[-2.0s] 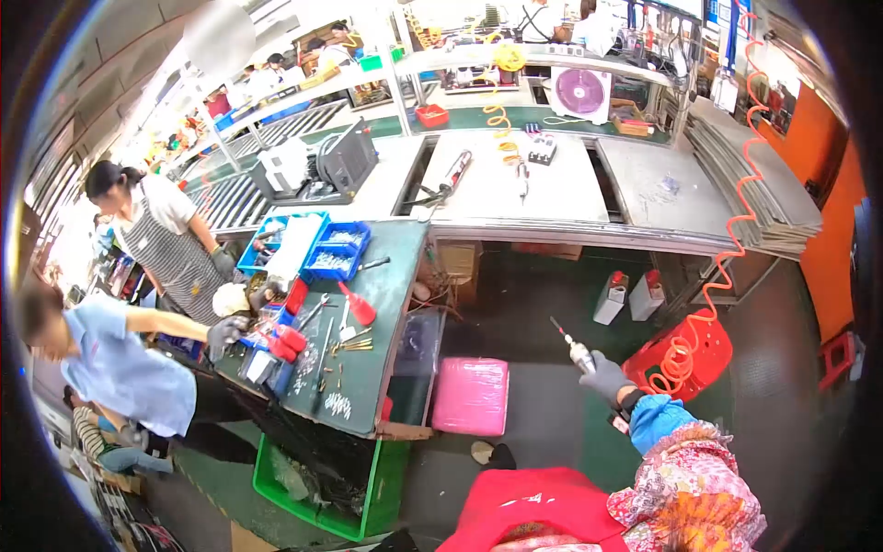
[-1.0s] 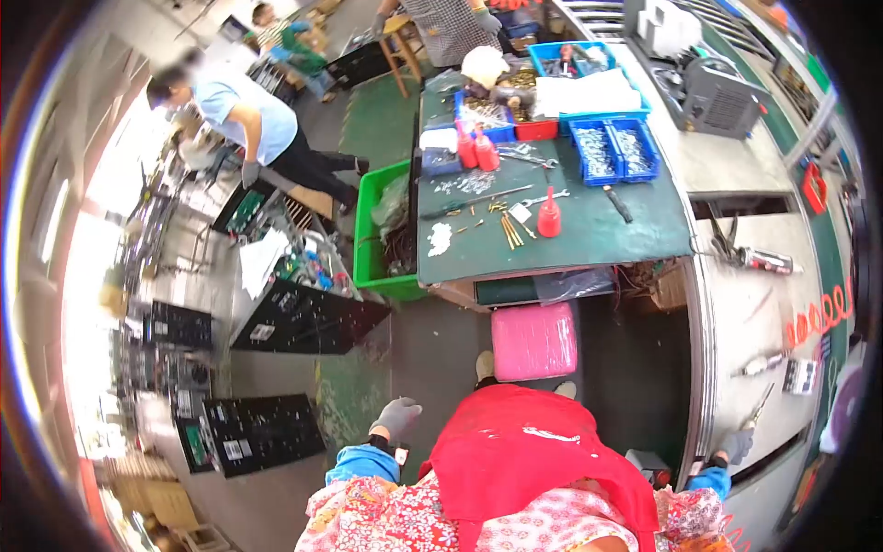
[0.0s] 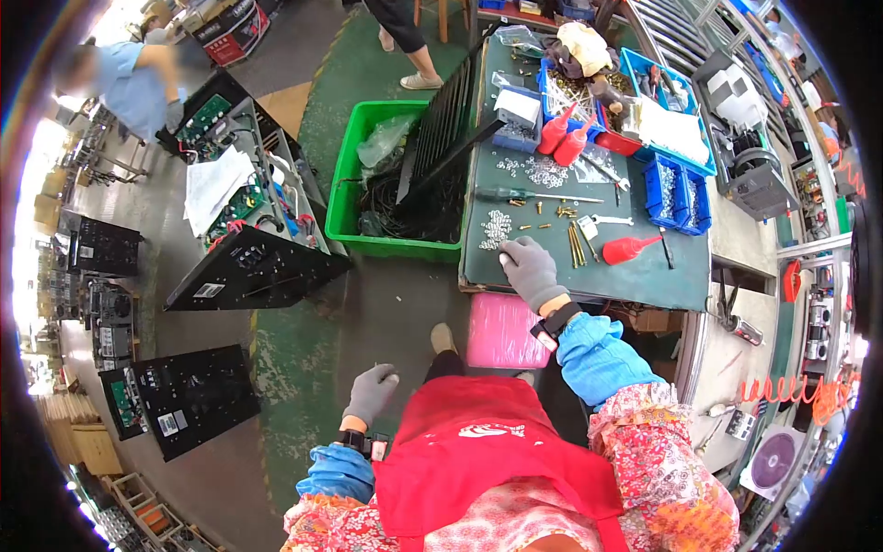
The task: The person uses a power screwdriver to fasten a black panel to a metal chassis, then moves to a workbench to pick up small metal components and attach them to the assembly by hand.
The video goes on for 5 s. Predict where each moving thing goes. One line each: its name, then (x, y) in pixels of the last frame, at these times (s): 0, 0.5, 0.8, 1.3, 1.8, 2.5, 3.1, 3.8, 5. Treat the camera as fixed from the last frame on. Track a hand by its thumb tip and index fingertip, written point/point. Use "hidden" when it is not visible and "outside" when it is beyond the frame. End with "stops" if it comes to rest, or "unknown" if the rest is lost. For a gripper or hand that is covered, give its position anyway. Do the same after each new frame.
left hand: (396, 377)/(392, 368) (394, 354)/(392, 344) (417, 354)/(412, 343) (450, 288)/(478, 297) (443, 311)/(466, 317) (446, 308)/(467, 316) (476, 265)/(503, 269) (471, 313)/(482, 307) (203, 317)/(211, 310)
right hand: (502, 257)/(501, 251) (501, 260)/(502, 251) (496, 257)/(504, 255) (476, 294)/(476, 287) (500, 250)/(498, 245) (502, 243)/(498, 236) (497, 284)/(498, 276) (485, 313)/(475, 308) (192, 249)/(199, 250)

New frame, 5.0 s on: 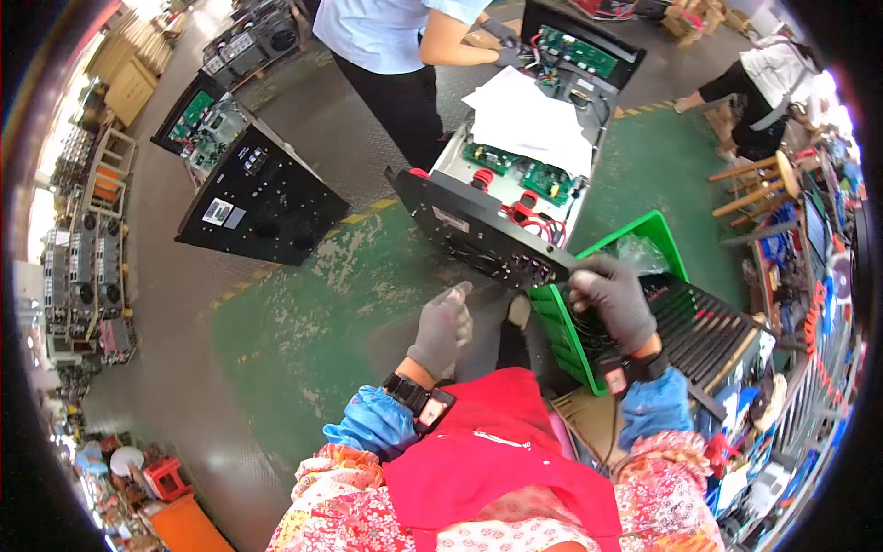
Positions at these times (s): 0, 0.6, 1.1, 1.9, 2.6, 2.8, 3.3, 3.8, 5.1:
black panel with mounted module: (480, 240) (453, 268) (456, 273) (458, 273) (459, 266) (458, 263) (459, 255) (459, 249) (458, 232)
left hand: (460, 289)/(472, 290) (474, 227)/(477, 230) (488, 248)/(485, 246) (473, 246)/(480, 246) (482, 243)/(487, 244) (485, 244)/(489, 244) (486, 234)/(487, 241) (490, 219)/(491, 234) (490, 210)/(490, 226)
right hand: (579, 277)/(571, 274) (508, 199)/(503, 201) (504, 203)/(497, 201) stops

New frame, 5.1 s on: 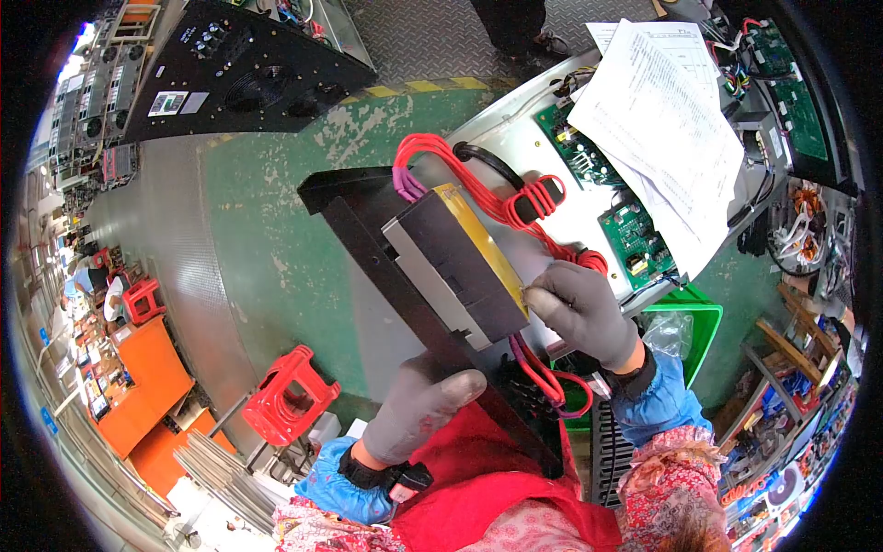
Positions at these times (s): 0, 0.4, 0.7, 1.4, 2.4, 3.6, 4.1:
black panel with mounted module: (436, 306) (437, 306) (437, 304) (438, 304) (435, 303) (400, 299) (400, 299)
left hand: (481, 374)/(473, 373) (476, 378)/(471, 376) (475, 375)/(469, 381) (477, 371)/(470, 376) (478, 379)/(478, 354) (367, 314)/(537, 302) (475, 372)/(517, 307)
right hand: (532, 306)/(532, 295) (542, 294)/(538, 316) (578, 277)/(550, 280) (547, 312)/(538, 282) (535, 309)/(534, 294) (526, 408)/(534, 390) (497, 395)/(503, 382)

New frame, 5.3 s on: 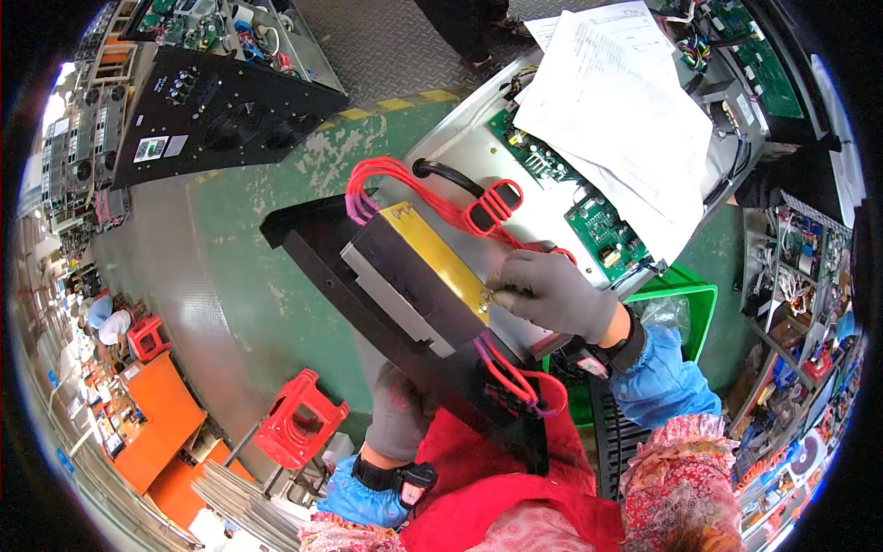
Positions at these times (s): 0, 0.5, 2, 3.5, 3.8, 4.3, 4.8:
black panel with mounted module: (408, 315) (406, 315) (409, 315) (371, 273) (371, 273) (371, 273) (395, 310)
small metal nuts: hidden hidden hidden (316, 360) (320, 377) hidden hidden
left hand: (430, 379)/(428, 353) (435, 392)/(432, 360) (437, 387)/(431, 349) (247, 337)/(330, 296) (257, 373)/(369, 295) (312, 426)/(344, 329) (361, 295)/(349, 258)
right hand: (502, 300)/(494, 286) (501, 298)/(490, 285) (526, 268)/(507, 267) (417, 364)/(399, 339) (352, 396)/(343, 383) (376, 369)/(383, 353) (419, 212)/(418, 205)

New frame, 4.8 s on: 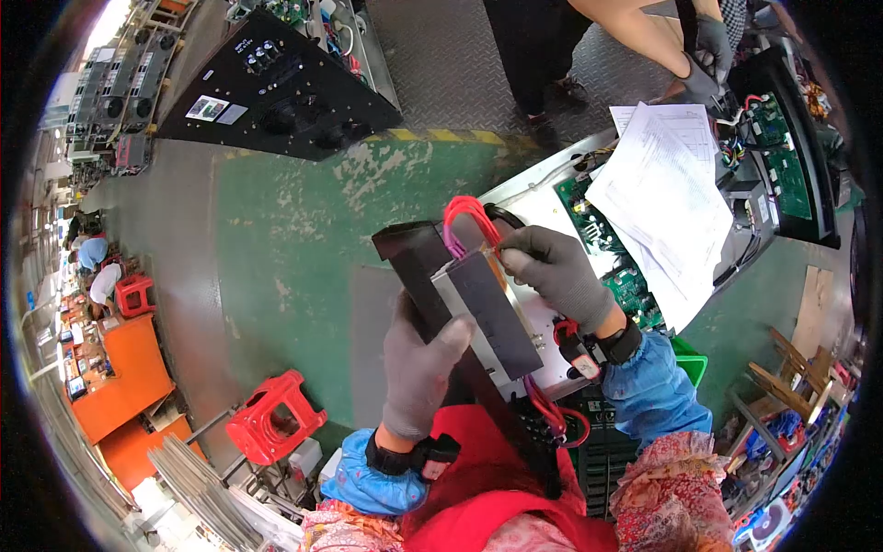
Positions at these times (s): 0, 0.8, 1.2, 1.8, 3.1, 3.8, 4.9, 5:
right hand: (508, 257)/(502, 249) (504, 256)/(498, 247) (501, 256)/(492, 245) (498, 247)/(498, 243) (500, 259)/(491, 246) (495, 255)/(492, 243) (558, 219)/(555, 210) (561, 216)/(557, 209)

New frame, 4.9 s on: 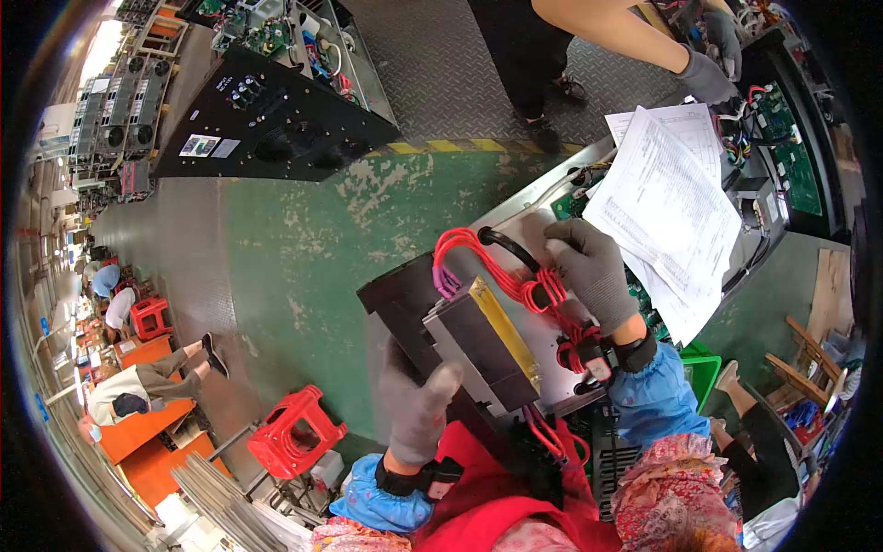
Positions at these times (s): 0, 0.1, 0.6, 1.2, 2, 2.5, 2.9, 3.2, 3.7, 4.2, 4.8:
black panel with mounted module: (466, 366) (466, 365) (463, 357) (451, 354) (450, 345) (456, 349) (461, 360) (465, 364) stops
stack of white paper sheets: (666, 210) (666, 210) (675, 206) (673, 204) (689, 216) (689, 226) (684, 224) (676, 227) stops
left hand: (449, 365)/(425, 329) (451, 365)/(426, 330) (451, 371)/(421, 328) (454, 365)/(421, 321) (455, 370)/(414, 320) (454, 372)/(407, 323) (451, 370)/(417, 321) (441, 365)/(431, 337) (447, 365)/(428, 326) (448, 367)/(429, 329) (424, 362)/(425, 368)
right hand: (553, 246)/(549, 235) (555, 242)/(552, 234) (576, 232)/(574, 222) (536, 207)/(528, 197) (590, 266)/(581, 250) (579, 266)/(574, 248) (580, 258)/(583, 249) (512, 288)/(506, 281) (497, 286)/(491, 280) stops

